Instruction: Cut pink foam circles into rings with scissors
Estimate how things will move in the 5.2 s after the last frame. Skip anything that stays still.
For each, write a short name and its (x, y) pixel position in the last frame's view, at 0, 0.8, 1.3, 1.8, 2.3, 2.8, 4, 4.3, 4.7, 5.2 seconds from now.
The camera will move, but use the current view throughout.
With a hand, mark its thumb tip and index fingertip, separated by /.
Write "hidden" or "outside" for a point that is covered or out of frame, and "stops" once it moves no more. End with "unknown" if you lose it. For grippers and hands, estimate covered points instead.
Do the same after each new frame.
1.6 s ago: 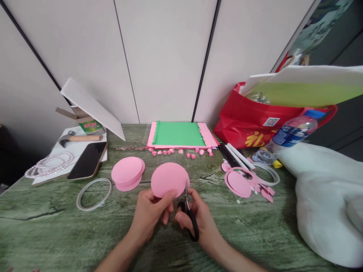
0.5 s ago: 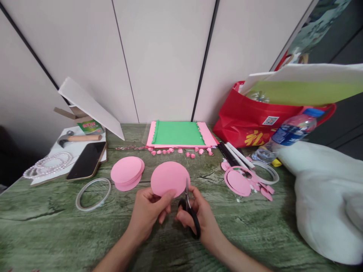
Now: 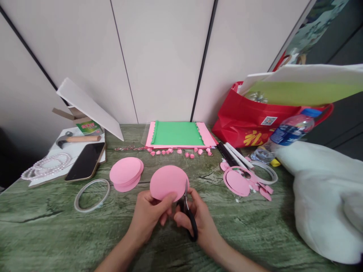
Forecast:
left hand: (177, 194)/(172, 213) (175, 192)/(169, 206) (173, 189)/(169, 201) (177, 193)/(173, 204) (179, 194)/(174, 205) (177, 193)/(173, 204) (177, 194)/(173, 208) (177, 195)/(172, 207) (176, 193)/(171, 206) (174, 189)/(172, 201)

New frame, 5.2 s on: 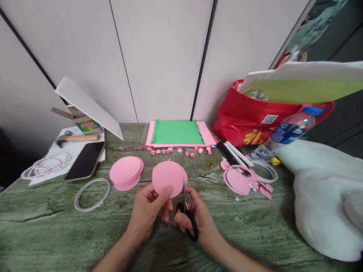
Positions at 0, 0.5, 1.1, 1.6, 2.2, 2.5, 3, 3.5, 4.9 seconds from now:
left hand: (174, 188)/(172, 199) (177, 194)/(171, 207) (175, 193)/(170, 203) (174, 190)/(170, 201) (175, 191)/(171, 206) (178, 196)/(172, 210) (177, 194)/(171, 206) stops

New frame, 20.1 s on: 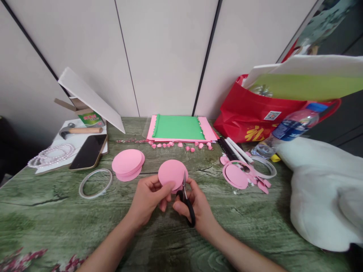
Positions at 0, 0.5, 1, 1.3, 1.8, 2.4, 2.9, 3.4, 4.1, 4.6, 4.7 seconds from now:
left hand: (176, 184)/(172, 192) (175, 183)/(171, 191) (173, 179)/(172, 184) (175, 183)/(172, 192) (176, 184)/(173, 191) (174, 183)/(171, 190) (173, 179)/(171, 185) (175, 184)/(171, 193) stops

